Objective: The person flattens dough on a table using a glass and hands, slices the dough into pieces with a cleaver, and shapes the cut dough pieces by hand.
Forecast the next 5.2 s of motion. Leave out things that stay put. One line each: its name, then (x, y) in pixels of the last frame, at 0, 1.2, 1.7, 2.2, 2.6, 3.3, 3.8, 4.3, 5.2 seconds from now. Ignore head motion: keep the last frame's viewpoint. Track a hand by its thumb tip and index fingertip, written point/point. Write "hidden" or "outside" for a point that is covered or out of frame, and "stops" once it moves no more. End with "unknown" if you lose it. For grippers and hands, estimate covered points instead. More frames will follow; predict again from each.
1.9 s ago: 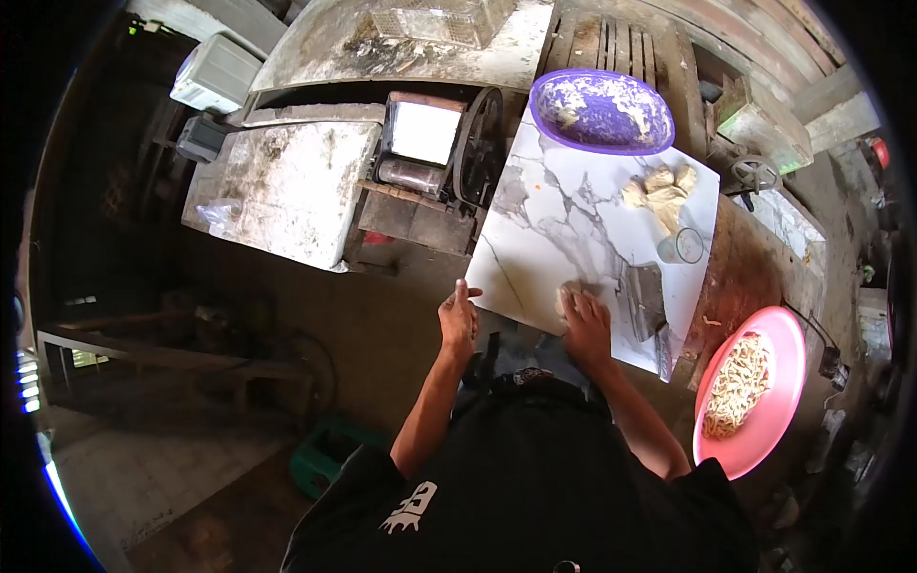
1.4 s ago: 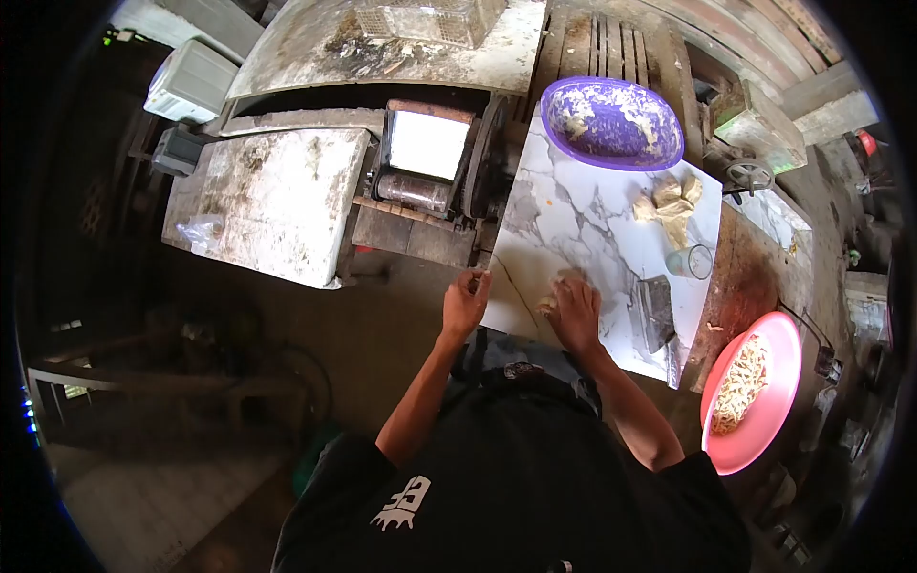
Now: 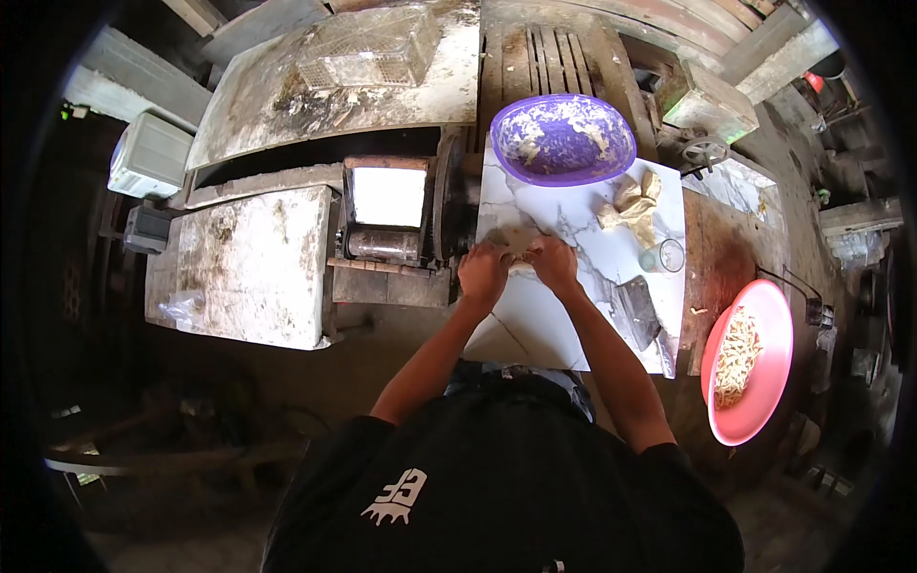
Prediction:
piece of pale dough: (517, 258) (532, 268) (557, 316) (560, 297) (558, 282) (566, 267) (568, 257) (575, 266) (559, 267)
left hand: (507, 258)/(505, 252) (526, 289)/(520, 255) (541, 310)/(543, 300) (550, 299)/(545, 287) (546, 281)/(543, 273) (558, 267)/(556, 261) (557, 281)/(562, 262) (559, 279)/(558, 252) (585, 300)/(581, 259)
right hand: (528, 256)/(531, 251) (541, 275)/(535, 261) (577, 328)/(578, 313) (572, 293)/(582, 292) (570, 284)/(577, 283) (585, 267)/(588, 268) (578, 279)/(581, 257) (581, 284)/(584, 258) (645, 284)/(678, 275)

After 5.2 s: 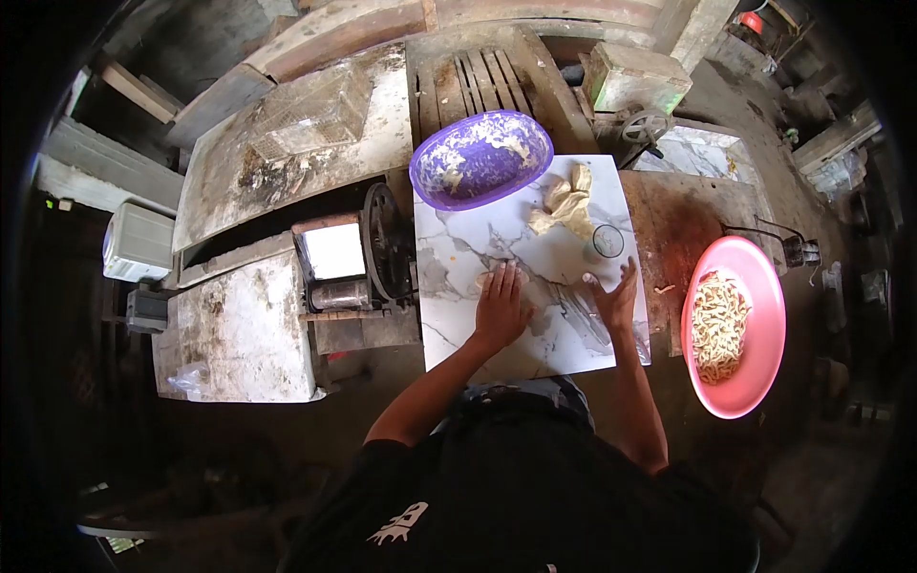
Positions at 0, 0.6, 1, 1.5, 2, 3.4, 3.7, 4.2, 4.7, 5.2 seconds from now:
piece of pale dough: (497, 282) (510, 278) (513, 281) (512, 284) (511, 302) (513, 323) (508, 311) (503, 308) (497, 305) (492, 303)
clear drinking glass: (605, 242) (610, 249) (608, 286) (605, 297) (563, 287) (504, 289) (495, 289) (500, 308) (497, 309) (507, 340)
left hand: (531, 307)/(517, 269) (513, 289)/(505, 267) (512, 285)/(505, 268) (516, 293)/(506, 277) (539, 346)/(526, 310) (553, 362)/(523, 328) (552, 365)/(524, 331) (545, 375)/(532, 353) (517, 380)/(512, 379) (468, 337)/(464, 328)
right hand: (590, 277)/(624, 259) (593, 254)/(620, 233) (595, 289)/(620, 264) (591, 304)/(613, 279) (551, 302)/(571, 263) (483, 281)/(476, 254) (468, 259)/(460, 231) (484, 299)/(477, 270) (478, 294)/(472, 264) (500, 367)/(502, 323)

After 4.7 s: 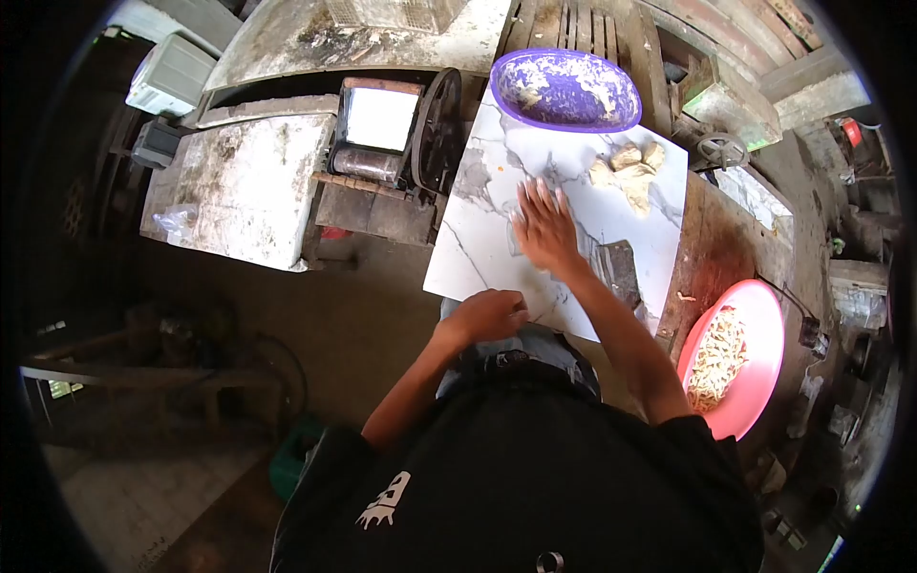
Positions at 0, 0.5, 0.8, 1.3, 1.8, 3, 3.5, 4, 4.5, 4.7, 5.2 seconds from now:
piece of pale dough: (534, 231) (531, 225) (531, 225) (531, 225) (531, 225) (533, 238) (534, 246) (538, 252) (552, 231) (531, 231) (534, 232)
clear drinking glass: (530, 236) (528, 272) (526, 250) (519, 216) (516, 246) (596, 292) (616, 283) (617, 277) (623, 279) (625, 278) (587, 217)
left hand: (525, 316)/(518, 313) (490, 251)/(488, 241) (485, 270)/(482, 258) (497, 298)/(490, 281) (497, 275)/(503, 222) (530, 224)/(529, 207) (534, 219)/(532, 209) (538, 227)/(535, 226) (534, 224)/(533, 219) (507, 240)/(496, 230) (560, 283)/(554, 241)
right hand: (517, 212)/(524, 180) (508, 297)/(531, 252) (509, 225)/(523, 188) (502, 175)/(512, 148) (505, 266)/(520, 232) (579, 294)/(613, 285) (600, 291)/(631, 275) (603, 289)/(627, 266) (609, 290)/(632, 267) (609, 291)/(634, 267) (582, 240)/(600, 197)

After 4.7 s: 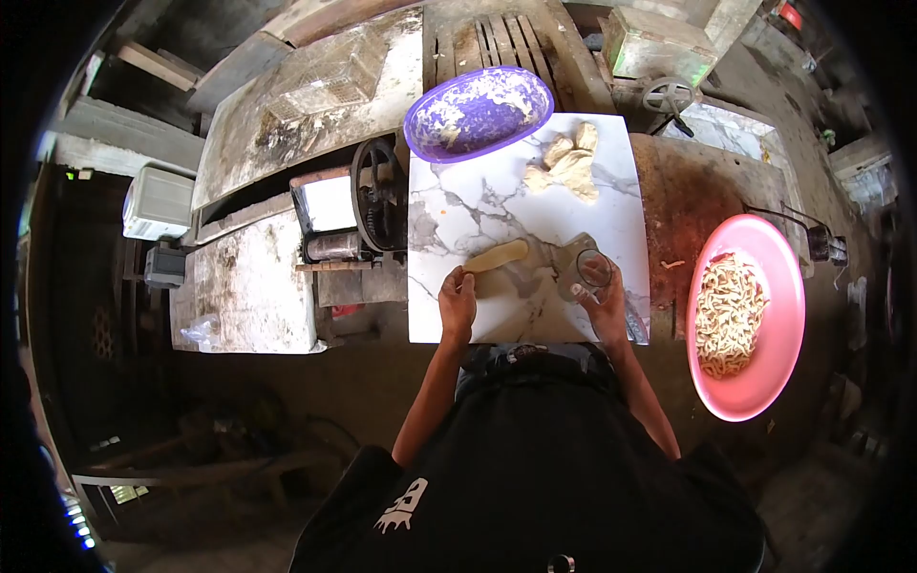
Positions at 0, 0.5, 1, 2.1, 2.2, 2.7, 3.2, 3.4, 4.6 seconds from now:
clear drinking glass: (586, 272) (521, 229) (485, 265) (478, 255) (481, 255) (475, 264) (468, 263) (466, 267) (488, 301)
left hand: (469, 275)/(459, 268) (527, 299)/(508, 262) (486, 331)/(457, 302) (547, 310)/(519, 273) (546, 310)/(515, 274) (548, 327)/(522, 294) (539, 344)/(523, 335) (541, 342)/(525, 338) (436, 290)/(439, 293)
right hand: (573, 290)/(594, 257) (523, 253)/(526, 205) (485, 279)/(476, 246) (468, 249)/(456, 225) (464, 241)/(452, 217) (472, 263)/(462, 236) (462, 262)/(451, 236) (462, 267)/(450, 245) (487, 320)/(478, 293)

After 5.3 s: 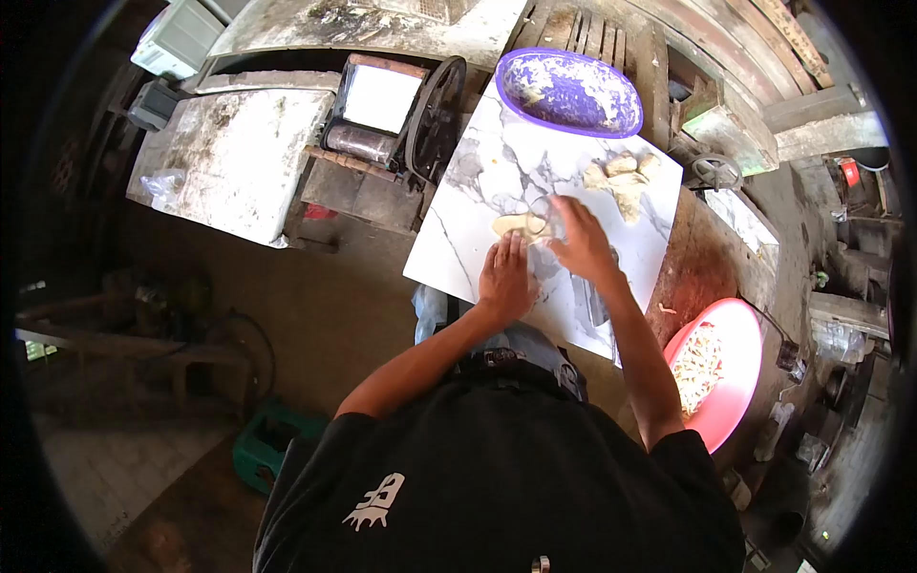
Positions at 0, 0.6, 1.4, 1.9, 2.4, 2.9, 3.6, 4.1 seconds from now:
clear drinking glass: (547, 225) (532, 220) (532, 258) (525, 228) (530, 248) (521, 224) (513, 224) (508, 231)
left hand: (537, 284)/(521, 239) (530, 285)/(503, 237) (490, 256)/(494, 233) (495, 278)/(494, 244) (487, 280)/(479, 246) (493, 276)/(486, 232) (533, 302)/(513, 256) (536, 314)/(514, 270)
right hand: (547, 239)/(554, 196) (524, 199)/(527, 175) (524, 280)/(529, 247) (522, 209)/(526, 180) (521, 246)/(529, 215) (518, 191)/(523, 163) (504, 214)/(504, 185) (493, 224)/(494, 191)

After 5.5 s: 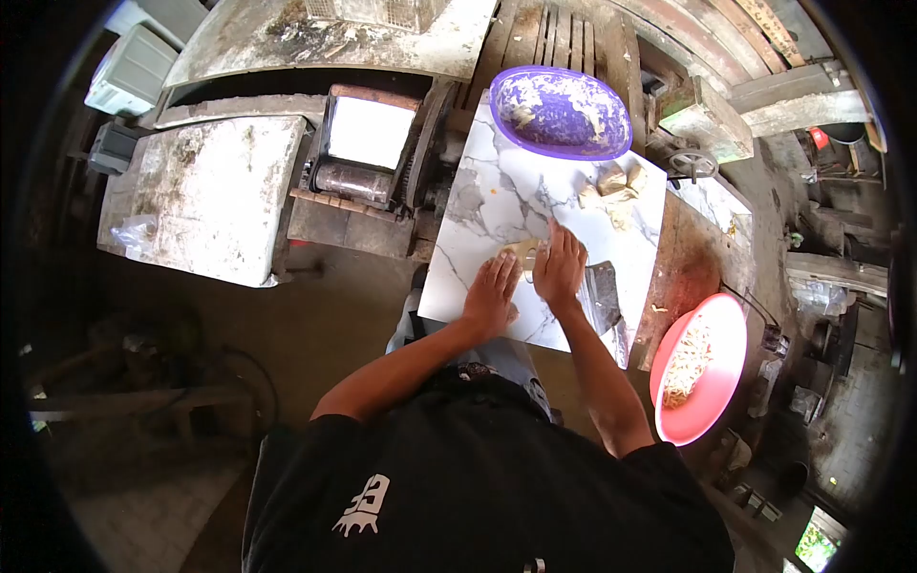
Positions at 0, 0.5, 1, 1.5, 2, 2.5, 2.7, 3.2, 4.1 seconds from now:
clear drinking glass: (540, 259) (537, 268) (527, 260) (514, 260) (506, 261) (497, 286) (498, 289) (596, 252) (597, 225)
left hand: (517, 314)/(516, 266) (509, 323)/(510, 273) (501, 324)/(502, 275) (499, 324)/(499, 274) (496, 322)/(491, 275) (474, 315)/(477, 288) (468, 311)/(470, 291) (545, 284)/(546, 242) unknown
right hand: (544, 246)/(555, 218) (536, 255)/(545, 226) (517, 248)/(524, 216) (504, 258)/(508, 228) (493, 254)/(490, 218) (482, 281)/(488, 244) (495, 312)/(504, 273) (587, 266)/(618, 244) (545, 303)/(549, 285)

